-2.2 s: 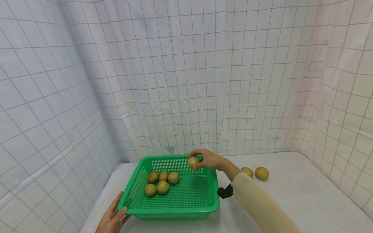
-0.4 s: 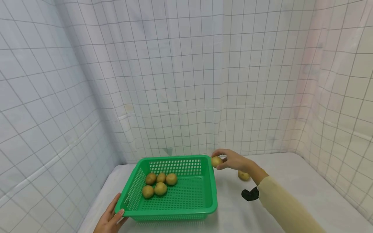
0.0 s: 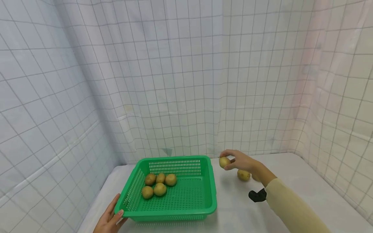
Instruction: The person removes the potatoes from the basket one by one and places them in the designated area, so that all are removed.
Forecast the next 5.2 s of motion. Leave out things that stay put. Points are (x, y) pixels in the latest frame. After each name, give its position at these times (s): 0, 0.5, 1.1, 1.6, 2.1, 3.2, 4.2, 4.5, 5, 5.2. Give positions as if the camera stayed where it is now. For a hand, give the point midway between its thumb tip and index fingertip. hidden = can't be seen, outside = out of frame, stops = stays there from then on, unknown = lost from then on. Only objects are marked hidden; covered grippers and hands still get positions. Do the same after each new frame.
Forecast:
small yellow potato: (224, 162) (237, 162) (256, 162) (264, 165) (274, 172) stops
right hand: (216, 163) (228, 162) (246, 162) (255, 165) (264, 171) (263, 172) (262, 165) (257, 165) (247, 165) (243, 164)

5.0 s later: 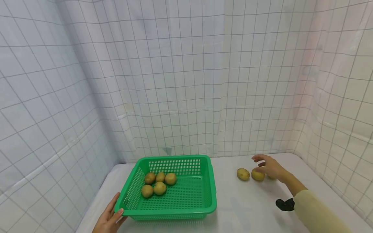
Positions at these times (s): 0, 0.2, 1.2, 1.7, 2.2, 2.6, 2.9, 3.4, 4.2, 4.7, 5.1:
right hand: (246, 165) (242, 164) (222, 164) (218, 161) (205, 158) (194, 156) (187, 157) (175, 158) (165, 169) (164, 177) (165, 181)

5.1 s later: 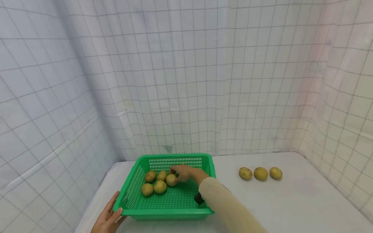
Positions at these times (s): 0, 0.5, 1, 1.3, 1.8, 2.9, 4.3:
oval yellow potato: (171, 180) (173, 174) (172, 171) (177, 169) (182, 167) (200, 160) (224, 159)
right hand: (165, 179) (167, 174) (165, 170) (170, 168) (175, 165) (193, 158) (217, 158)

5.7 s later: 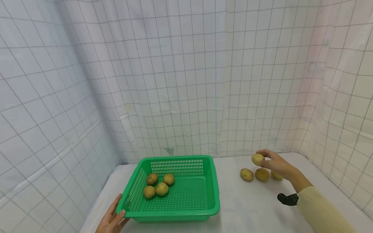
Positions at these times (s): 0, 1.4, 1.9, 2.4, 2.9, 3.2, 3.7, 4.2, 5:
oval yellow potato: (258, 159) (290, 167) (291, 172) (291, 174) stops
right hand: (250, 158) (283, 166) (285, 170) (285, 171) (287, 172) (288, 169) (280, 161) (265, 158) (254, 159)

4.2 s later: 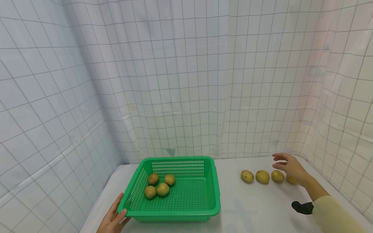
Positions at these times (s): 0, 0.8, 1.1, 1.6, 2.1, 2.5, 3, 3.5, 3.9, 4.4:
right hand: (265, 160) (255, 161) (251, 162) (244, 163) (239, 166) (236, 166) (229, 166) (220, 165) (216, 164) (210, 164)

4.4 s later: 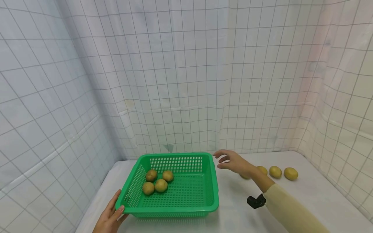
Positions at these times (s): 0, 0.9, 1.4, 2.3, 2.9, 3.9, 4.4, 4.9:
right hand: (208, 161) (199, 162) (192, 164) (173, 167) (162, 172) (150, 187) (152, 190) (149, 184)

